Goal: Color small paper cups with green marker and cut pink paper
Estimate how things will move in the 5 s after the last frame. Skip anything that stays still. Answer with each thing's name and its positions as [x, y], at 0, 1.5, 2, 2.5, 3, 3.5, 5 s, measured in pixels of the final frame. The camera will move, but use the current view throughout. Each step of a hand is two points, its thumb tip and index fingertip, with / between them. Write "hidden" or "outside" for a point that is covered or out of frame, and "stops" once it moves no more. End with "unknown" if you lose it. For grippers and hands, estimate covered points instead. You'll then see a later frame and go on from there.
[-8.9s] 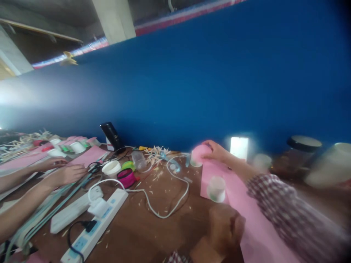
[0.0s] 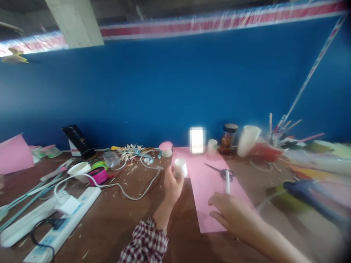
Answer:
white and green marker: [228, 182] [227, 178] [226, 179] [228, 177] [229, 170] [230, 162] [224, 171]
left hand: [182, 172]/[173, 165] [186, 175]/[183, 167] [183, 173]/[175, 164] [189, 177]/[185, 168] [205, 194]/[206, 187] [207, 201]/[207, 193] [204, 209]/[206, 196]
right hand: [214, 211]/[210, 208] [228, 187]/[225, 186] [231, 180]/[224, 178] [226, 186]/[224, 187] unknown

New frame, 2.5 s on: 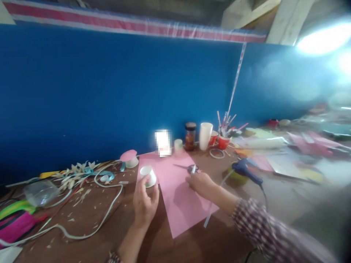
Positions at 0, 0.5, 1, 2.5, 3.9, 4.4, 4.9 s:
white and green marker: [192, 173] [192, 166] [192, 159] [190, 168] hidden [189, 182] [204, 177]
black scissors: [188, 168] [188, 168] [188, 168] [189, 170] hidden [199, 165] [199, 165]
large pink paper sheet: [184, 196] [184, 196] [184, 196] [184, 196] [186, 206] stops
left hand: [155, 185]/[150, 177] [174, 197]/[174, 190] [176, 204]/[176, 195] [175, 213]/[176, 199] [177, 208]/[168, 209] [150, 184]/[136, 176] [153, 179]/[143, 171]

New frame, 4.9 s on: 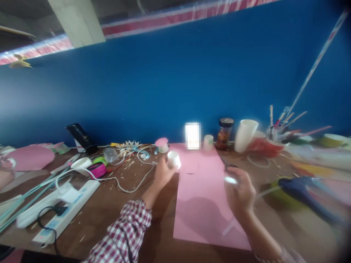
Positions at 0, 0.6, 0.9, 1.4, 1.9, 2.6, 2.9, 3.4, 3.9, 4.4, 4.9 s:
small white paper cup with green marks: [174, 160] [208, 160] [209, 160] [197, 163] stops
white and green marker: [231, 180] [246, 174] [245, 173] [244, 174] [242, 174] [239, 174] [238, 174] [237, 174] [224, 174] [204, 153] [200, 155]
large pink paper sheet: [205, 203] [205, 203] [205, 203] [205, 203] [202, 207] [194, 209] stops
left hand: [178, 166]/[170, 157] [212, 167]/[206, 156] [207, 170]/[201, 153] [200, 173]/[201, 175] [202, 195]/[203, 182] [200, 194]/[197, 194] [200, 190]/[200, 191] [202, 191]/[200, 183] [201, 190]/[197, 186] stops
right hand: [226, 175]/[228, 170] [237, 169]/[238, 167] [237, 170]/[238, 167] [235, 170]/[236, 167] [232, 170]/[234, 167] [231, 171]/[233, 168] [231, 172]/[232, 168] [230, 173]/[231, 168] [218, 173]/[219, 172] [196, 159]/[204, 157] [194, 162]/[200, 157]

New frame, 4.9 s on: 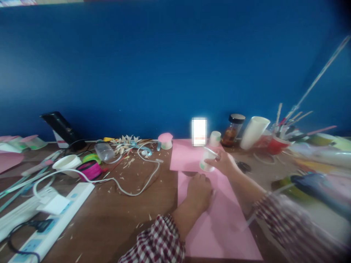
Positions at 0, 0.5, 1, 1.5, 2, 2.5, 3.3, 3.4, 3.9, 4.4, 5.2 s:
white and green marker: [211, 152] [212, 152] [212, 153] [211, 153] [210, 153] [219, 154] [236, 157] [237, 159] [239, 159] [241, 158] [238, 163]
left hand: [214, 190]/[208, 184] [212, 189]/[208, 183] [211, 186]/[207, 180] [196, 169]/[194, 158] [215, 165]/[212, 158] [213, 166]/[209, 159] [213, 167]/[207, 157] [213, 167]/[208, 158] [211, 164]/[207, 157] [211, 163]/[204, 152] [212, 163]/[205, 153]

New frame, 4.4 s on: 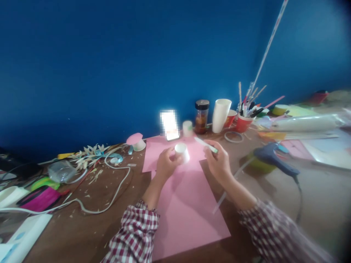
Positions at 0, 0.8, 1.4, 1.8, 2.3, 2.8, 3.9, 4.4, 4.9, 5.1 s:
white and green marker: [206, 145] [205, 150] [199, 153] [204, 150] [203, 148] [207, 137] hidden hidden [244, 126] [250, 133]
red paper cup: [230, 119] [230, 119] [230, 119] [230, 119] [230, 119] [230, 119] hidden hidden [237, 119] [239, 122]
left hand: [182, 156]/[176, 146] [183, 155]/[177, 146] [183, 155]/[177, 147] [182, 156]/[177, 147] [181, 156]/[175, 147] [182, 157]/[177, 148] [180, 158]/[177, 153] stops
right hand: [206, 147]/[204, 143] [202, 151]/[201, 149] [199, 155]/[198, 152] [203, 151]/[200, 146] [204, 150]/[201, 146] [208, 146]/[208, 142] unknown

